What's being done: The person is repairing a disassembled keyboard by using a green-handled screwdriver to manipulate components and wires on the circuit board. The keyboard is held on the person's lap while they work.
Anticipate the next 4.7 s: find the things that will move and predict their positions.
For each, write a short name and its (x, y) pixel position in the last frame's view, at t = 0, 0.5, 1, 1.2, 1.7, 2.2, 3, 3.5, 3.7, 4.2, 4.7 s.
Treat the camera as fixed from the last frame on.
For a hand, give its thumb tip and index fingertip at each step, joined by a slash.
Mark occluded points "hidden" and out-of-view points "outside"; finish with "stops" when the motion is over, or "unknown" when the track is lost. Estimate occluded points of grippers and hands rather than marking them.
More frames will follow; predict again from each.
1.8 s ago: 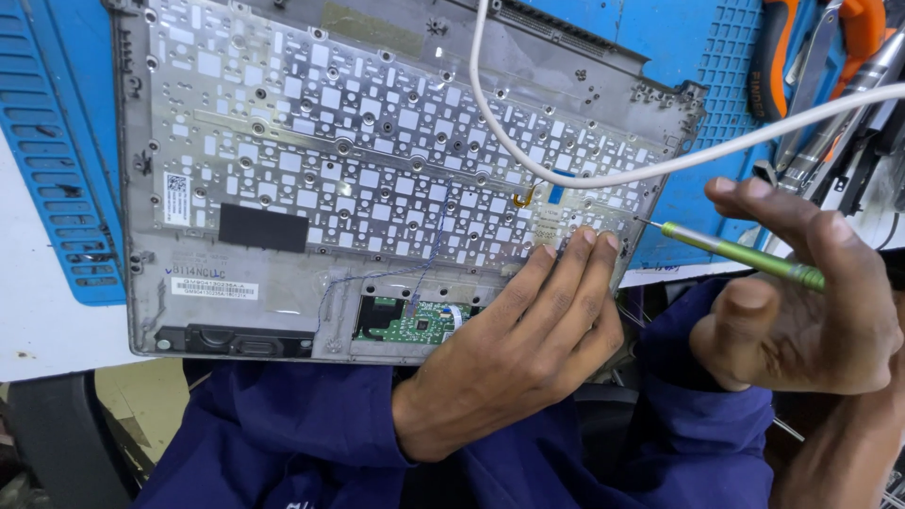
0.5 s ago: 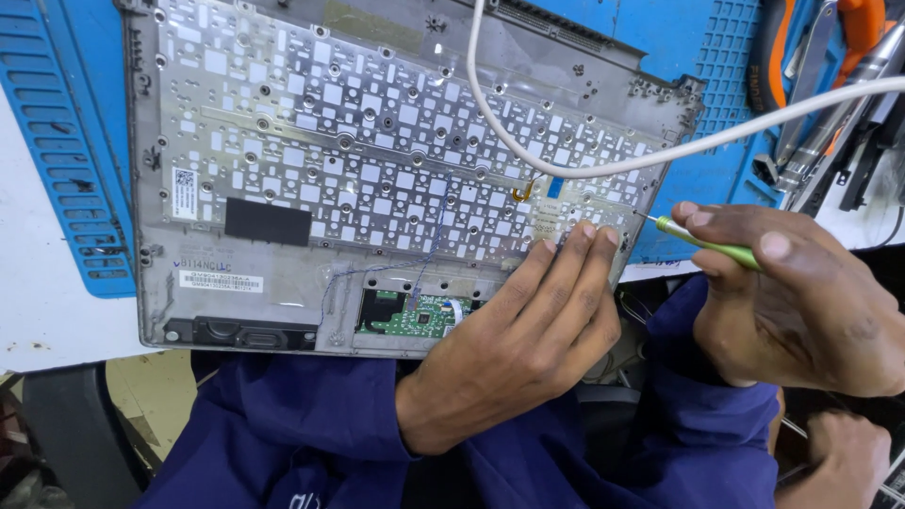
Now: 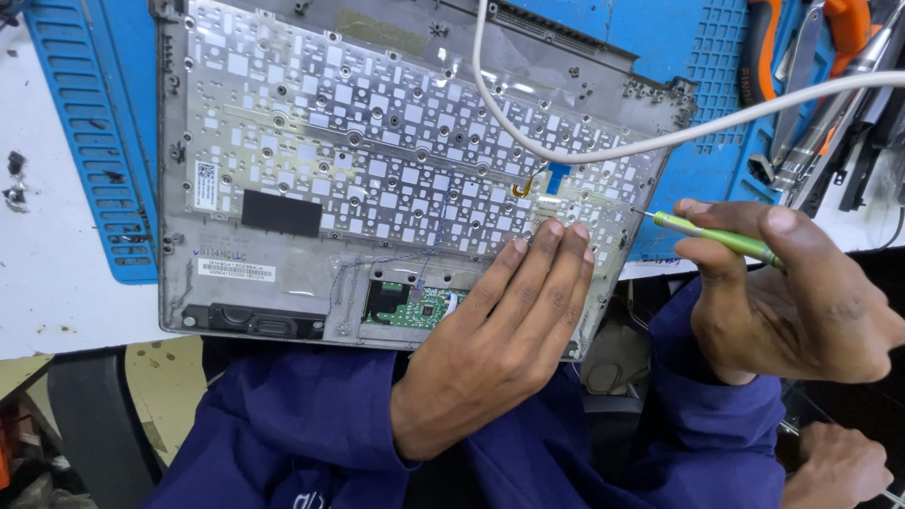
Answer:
green-handled screwdriver: (715, 236) (729, 251) outside (873, 45) (753, 103) (722, 105) (836, 369) (832, 458) (790, 465) (723, 407) (730, 405)
left hand: (575, 318)/(594, 256) (584, 322)/(600, 271) (592, 322)/(608, 283) (593, 323)/(608, 283) (591, 323)/(603, 275) (586, 328)/(604, 276) (614, 422)/(591, 367) (626, 460)/(605, 431) (609, 450)/(591, 425) (568, 383)/(551, 364) (556, 375)/(553, 366)
right hand: (688, 244)/(762, 225) (744, 239)/(773, 230) outside (900, 25)/outside (779, 83)/(827, 58) (748, 76)/(773, 67) outside outside (794, 505)/(879, 490) (720, 447)/(774, 411) (739, 444)/(779, 403)

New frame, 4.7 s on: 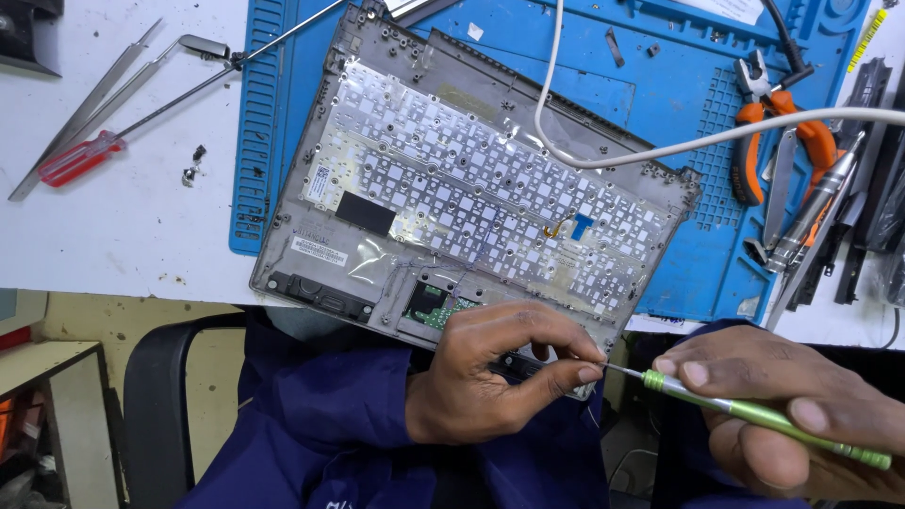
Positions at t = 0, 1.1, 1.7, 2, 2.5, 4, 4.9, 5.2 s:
green-handled screwdriver: (745, 411) (741, 445) (747, 459) (771, 435) (720, 316) (668, 301) (657, 286) (666, 291)
left hand: (597, 368)/(596, 358) (603, 380)/(604, 371) (607, 391)/(612, 377) (593, 389)/(593, 334) (580, 347)/(603, 300) (578, 327)/(593, 290) stops
right hand: (753, 455)/(785, 401) (744, 477)/(713, 407) (765, 475)/(701, 409) (743, 428)/(718, 377) (687, 310)/(678, 287) (678, 329)/(701, 291) (642, 312)/(689, 281) (653, 302)/(682, 272)

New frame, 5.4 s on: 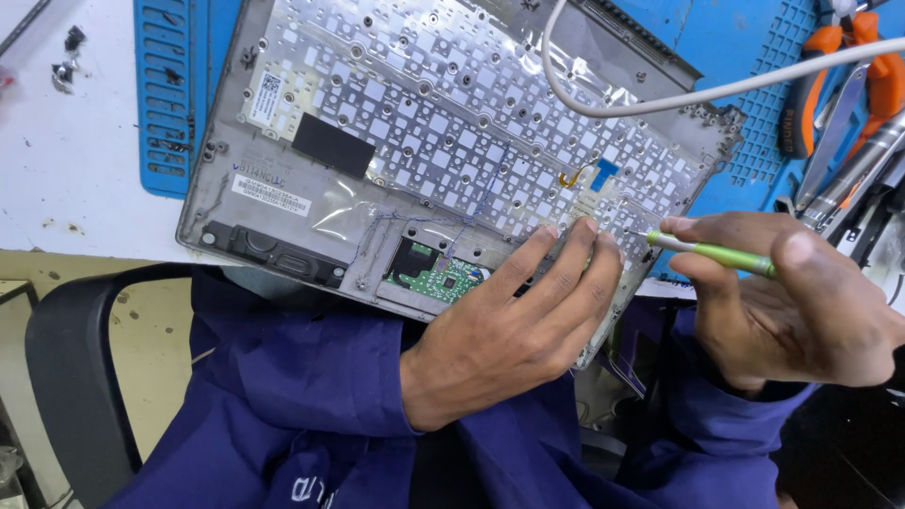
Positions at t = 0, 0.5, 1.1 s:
green-handled screwdriver: (713, 253) (712, 250) outside
right hand: (675, 261)/(765, 250) (713, 266)/(739, 242) outside

